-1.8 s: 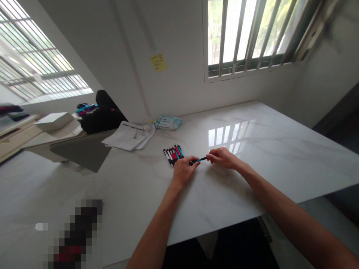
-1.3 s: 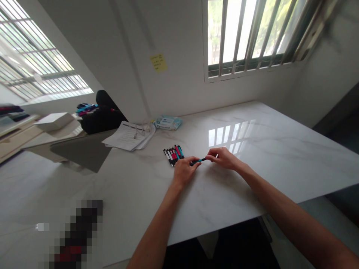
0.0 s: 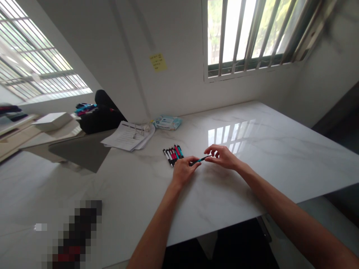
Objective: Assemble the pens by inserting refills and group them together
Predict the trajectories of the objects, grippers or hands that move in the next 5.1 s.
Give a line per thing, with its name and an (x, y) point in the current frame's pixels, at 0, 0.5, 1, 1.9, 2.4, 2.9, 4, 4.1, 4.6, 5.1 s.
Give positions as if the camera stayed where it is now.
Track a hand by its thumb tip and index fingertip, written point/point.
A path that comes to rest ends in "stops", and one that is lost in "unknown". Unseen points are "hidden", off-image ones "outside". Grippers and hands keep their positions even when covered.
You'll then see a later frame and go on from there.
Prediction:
teal and black pen: (200, 161) (199, 160) (189, 159) (182, 157) hidden hidden (182, 152) stops
black pen grip section: hidden hidden (236, 165) (236, 165) (236, 165) (235, 165) (200, 158) stops
small silver pen tip: hidden hidden hidden (232, 162) (232, 162) (232, 162) (232, 162) (232, 162) (207, 158) (207, 159)
left hand: (201, 163)/(201, 161) (201, 162)/(202, 158) (176, 149)/(178, 146) (173, 149)/(176, 148) (184, 151)/(185, 150) (185, 152)/(186, 150) (204, 162)/(201, 158) (204, 162)/(201, 159) (203, 161)/(203, 160) (205, 162)/(204, 160)
right hand: (206, 158)/(207, 158) (205, 157)/(208, 159) (200, 164)/(201, 165) (187, 161)/(186, 153) (242, 164)/(230, 146) (241, 170)/(229, 156) (234, 159)/(231, 155) (233, 160)/(230, 157) (208, 159)/(209, 154) (209, 160)/(210, 155)

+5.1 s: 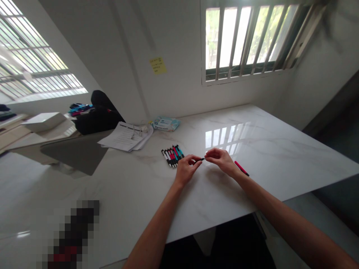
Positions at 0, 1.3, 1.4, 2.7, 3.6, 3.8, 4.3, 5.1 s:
red pen barrel: (242, 168) (242, 168) (242, 168) (241, 168) (208, 170) (204, 166) stops
left hand: (202, 161)/(202, 160) (203, 162)/(202, 160) (203, 162)/(203, 160) (203, 160)/(201, 155) (210, 166)/(208, 162) (205, 161)/(204, 158) (205, 161)/(204, 158) (207, 163)/(207, 160)
right hand: (206, 159)/(207, 155) (206, 159)/(206, 162) (206, 159)/(207, 163) (239, 164)/(237, 161) (214, 170)/(213, 167) (234, 169)/(232, 165) (235, 168)/(233, 168) (210, 156)/(208, 156)

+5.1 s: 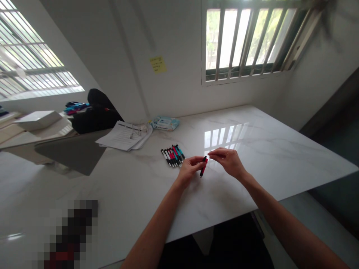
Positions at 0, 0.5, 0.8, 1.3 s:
right hand: (210, 156)/(208, 155) (212, 158)/(209, 158) (236, 166)/(233, 164) (233, 157)/(232, 157)

